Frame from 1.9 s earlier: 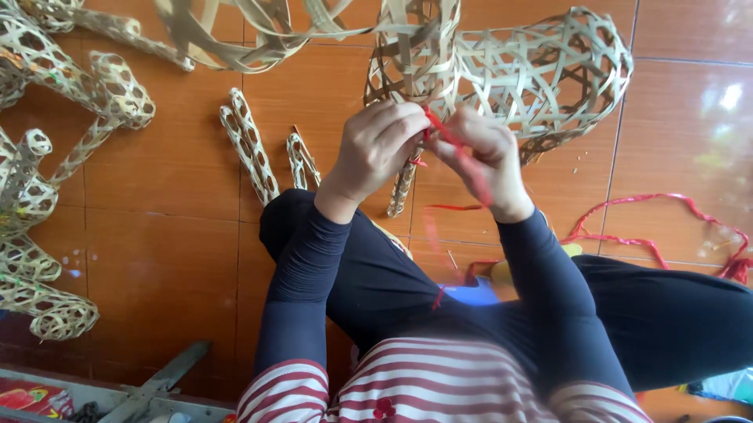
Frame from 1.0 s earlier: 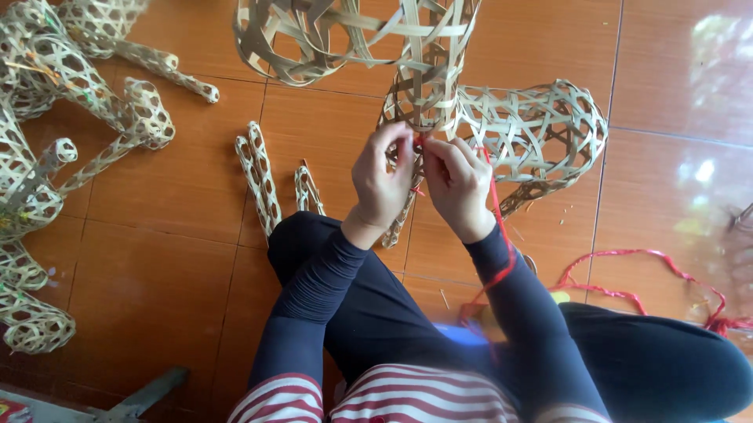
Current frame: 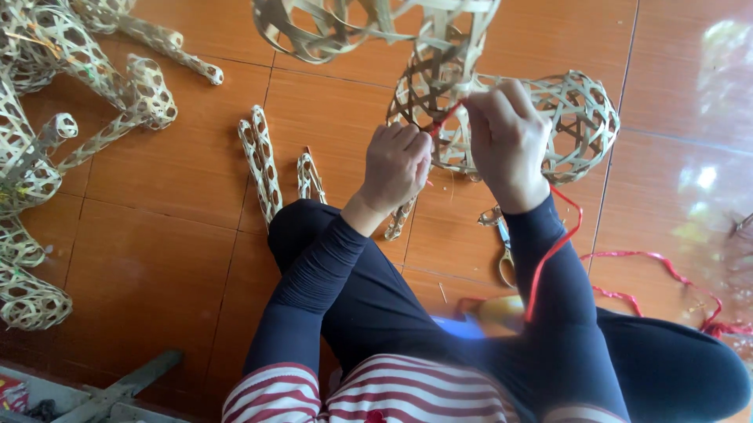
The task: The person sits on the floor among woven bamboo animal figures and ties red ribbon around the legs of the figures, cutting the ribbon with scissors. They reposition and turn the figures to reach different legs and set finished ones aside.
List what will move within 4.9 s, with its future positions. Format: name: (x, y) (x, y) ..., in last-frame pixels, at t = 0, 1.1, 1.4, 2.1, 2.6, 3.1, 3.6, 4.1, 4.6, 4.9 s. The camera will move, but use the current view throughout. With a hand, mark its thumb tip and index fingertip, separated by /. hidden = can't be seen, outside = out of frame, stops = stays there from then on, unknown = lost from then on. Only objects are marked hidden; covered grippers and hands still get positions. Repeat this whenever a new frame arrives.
woven bamboo horse figure: (482, 115) (481, 114) (487, 118) (489, 110) (474, 105) (467, 106) (473, 103) (489, 107) (481, 96) (502, 103)
yellow-handled scissors: (506, 249) (516, 239) (505, 251) (479, 220) (446, 182) (437, 175) (444, 179) (472, 243) (484, 252) (484, 252)
short red ribbon piece: (565, 223) (425, 190) (420, 184) (417, 201) (400, 204) (397, 207) (398, 202) (411, 196) (448, 215) (513, 248)
left hand: (427, 149)/(424, 148) (416, 115)/(407, 123) (419, 116)/(408, 125) (416, 121)/(406, 127) (395, 117)/(397, 129) (387, 115)/(391, 128) (389, 114)/(393, 127) (422, 136)/(422, 135) (414, 123)/(415, 118) (448, 126)/(451, 117)
right hand: (471, 96)/(472, 104) (513, 260)/(530, 250) (507, 235)/(504, 239) (498, 201)/(467, 210) (447, 204)/(427, 182) (425, 195)/(422, 183) (427, 195)/(434, 183) (454, 238)/(461, 236) (434, 227)/(427, 214) (454, 204)/(460, 195)

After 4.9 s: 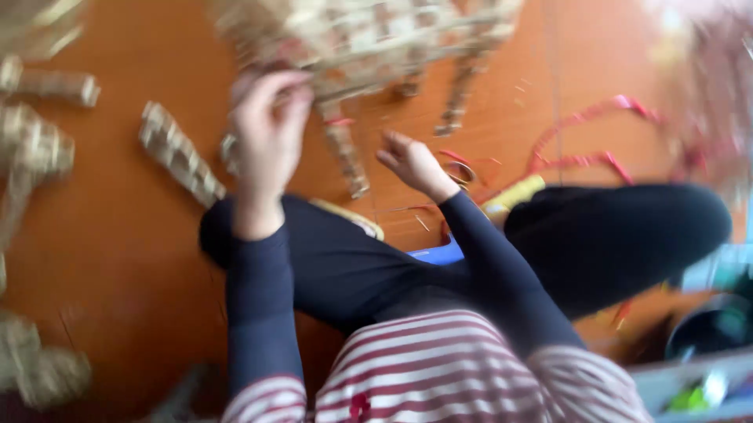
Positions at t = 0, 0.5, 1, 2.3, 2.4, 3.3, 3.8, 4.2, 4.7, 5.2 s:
woven bamboo horse figure: (353, 41) outside outside outside outside outside (534, 2) outside (470, 15) (483, 11)
woven bamboo leg tube: (186, 147) (186, 147) (186, 147) (217, 206) (206, 206) (281, 124) (303, 138) (287, 148) (319, 138) (360, 140)
left hand: (304, 90)/(302, 78) (127, 167)/(149, 146) (186, 154)/(162, 147) (227, 248)/(203, 238) (194, 238)/(190, 225) (343, 100)/(347, 65) (392, 125)/(398, 97) (374, 110)/(386, 82) (393, 101)/(385, 86) (396, 90)/(382, 83)
right hand: (378, 156)/(382, 142) (419, 83)/(417, 79) (449, 84)/(448, 80) (471, 50)/(476, 20) (480, 50)/(490, 52) (520, 90)/(527, 50) (503, 88)/(503, 49) (475, 101)/(475, 90) (457, 111)/(455, 103) (457, 101)/(453, 83)

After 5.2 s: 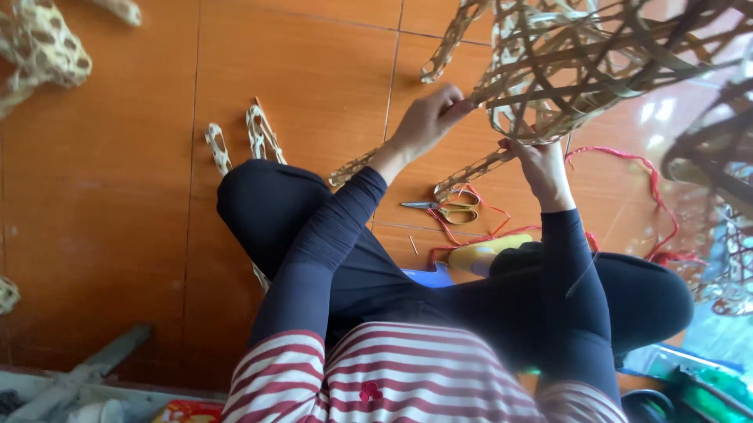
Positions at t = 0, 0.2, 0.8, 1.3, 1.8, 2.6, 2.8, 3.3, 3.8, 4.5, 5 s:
woven bamboo horse figure: (559, 65) (552, 71) (553, 75) (568, 69) (566, 74) (538, 66) (539, 55) (543, 63) (559, 63) (529, 63) (535, 72)
woven bamboo leg tube: (394, 147) (389, 116) (391, 107) (395, 111) (401, 114) (388, 105) (382, 97) (373, 121) (401, 147) (429, 125) (439, 88)
left hand: (470, 105)/(457, 96) (482, 94)/(474, 86) (482, 106)/(469, 104) (481, 109)/(469, 107) (483, 111)/(474, 103) (483, 107)/(477, 77) (473, 99)/(458, 76) (489, 107)/(480, 107) (491, 107)/(487, 110) (448, 66)/(448, 95) (454, 24)/(468, 48)
right hand: (509, 135)/(510, 119) (508, 141)/(507, 129) (618, 146)/(722, 104) (598, 111)/(688, 71) (614, 91)/(673, 52) (624, 93)/(653, 55) (629, 98)/(652, 64) (637, 83)/(655, 51) (639, 75)/(655, 41) (551, 96)/(580, 65) (536, 126)/(571, 99)

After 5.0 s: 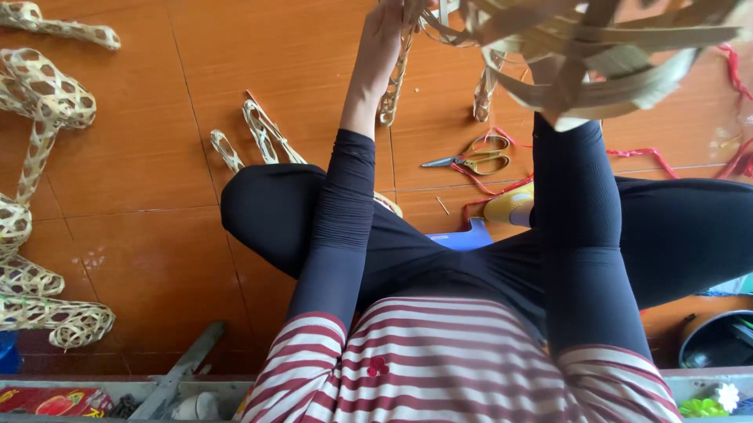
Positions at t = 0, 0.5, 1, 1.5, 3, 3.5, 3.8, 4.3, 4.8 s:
woven bamboo horse figure: (494, 21) (475, 4) outside outside hidden hidden hidden outside (346, 26)
short red ribbon piece: (506, 139) (506, 139) (506, 139) (506, 139) (506, 139) (506, 139) (493, 163) (481, 185) (431, 110)
woven bamboo leg tube: (398, 68) (393, 84) (382, 117) (378, 111) hidden hidden hidden (385, 151) (390, 157)
left hand: outside/(419, 15) outside/(423, 16) (387, 31)/(394, 69) (382, 28)/(390, 67) unknown
right hand: (508, 83)/(545, 38) (532, 63)/(600, 2) (676, 6)/outside outside unknown

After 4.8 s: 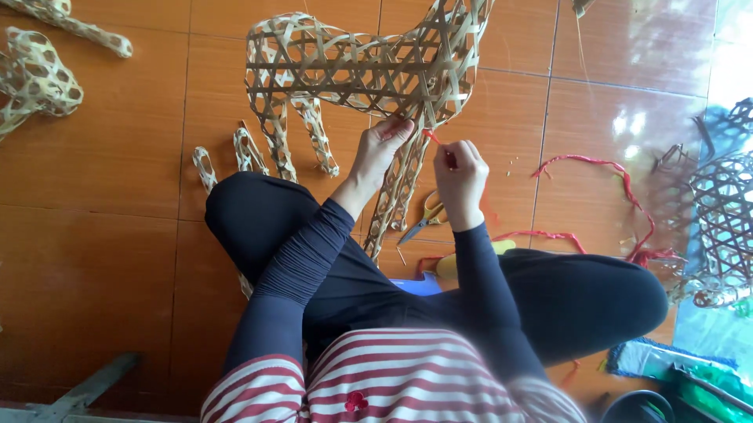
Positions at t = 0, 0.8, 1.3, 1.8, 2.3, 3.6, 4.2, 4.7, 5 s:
woven bamboo horse figure: (376, 71) (383, 73) (389, 81) (393, 81) (396, 78) (396, 85) (385, 94) stops
short red ribbon piece: (445, 150) (490, 172) (458, 186) (472, 193) (455, 218) (442, 202) (437, 165) (437, 181) (487, 149)
woven bamboo leg tube: (393, 188) (403, 192) (405, 201) (409, 200) (409, 206) (408, 206) (410, 217) stops
left hand: (409, 126)/(415, 126) (410, 131)/(423, 127) (416, 149)/(427, 136) (408, 139)/(405, 141) (437, 151)/(435, 144) (421, 153)/(424, 144) (429, 155)/(421, 163) (423, 165)/(421, 160) (428, 170)/(427, 162)
right hand: (442, 147)/(446, 154) (440, 137)/(453, 125) (440, 146)/(444, 149) (443, 146)/(440, 145) (443, 150)/(448, 126) (439, 155)/(437, 146) (448, 155)/(449, 158) (429, 180)/(434, 169) (432, 182)/(437, 185)

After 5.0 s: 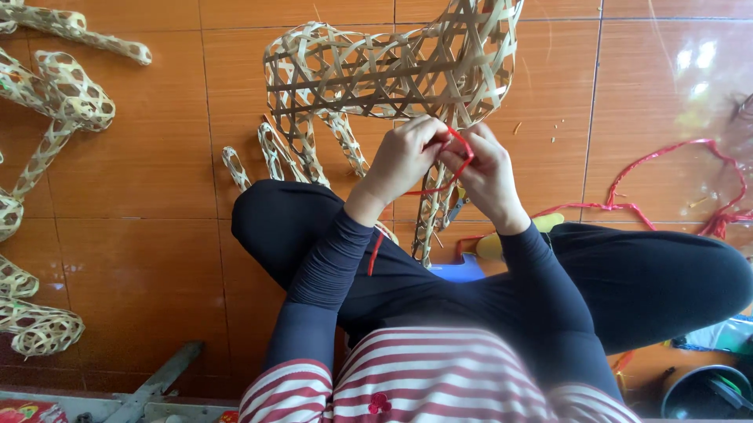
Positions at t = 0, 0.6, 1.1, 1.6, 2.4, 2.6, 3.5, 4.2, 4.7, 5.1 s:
woven bamboo horse figure: (394, 68) (393, 69) (394, 66) (391, 71) (394, 69) (365, 46) (362, 2) (358, 8) (360, 12) (359, 16)
yellow-handled scissors: (456, 206) (456, 206) (456, 206) (456, 206) (456, 206) (456, 206) (485, 166) (486, 109) (487, 67) (489, 75)
short red ribbon piece: (438, 186) (449, 134) (463, 196) (481, 208) (458, 213) (450, 211) (444, 138) (466, 144) (456, 135) (442, 145)
woven bamboo leg tube: (431, 200) (429, 199) (429, 196) (430, 200) (430, 204) (429, 154) (411, 127) (415, 139) stops
left hand: (445, 144)/(443, 136) (443, 131)/(446, 124) (436, 132)/(442, 103) (443, 140)/(438, 134) (444, 168)/(435, 148) (438, 143)/(426, 108) (422, 94)/(392, 87) (421, 98)/(426, 68) (423, 100)/(428, 78) (423, 103)/(428, 83)
right hand: (450, 158)/(455, 160) (447, 141)/(449, 134) (446, 139)/(449, 135) (454, 130)/(450, 135) (439, 146)/(434, 142) (430, 164)/(416, 150) (469, 172)/(482, 171) (462, 112)/(481, 77) (459, 82)/(485, 51) (466, 85)/(476, 68)

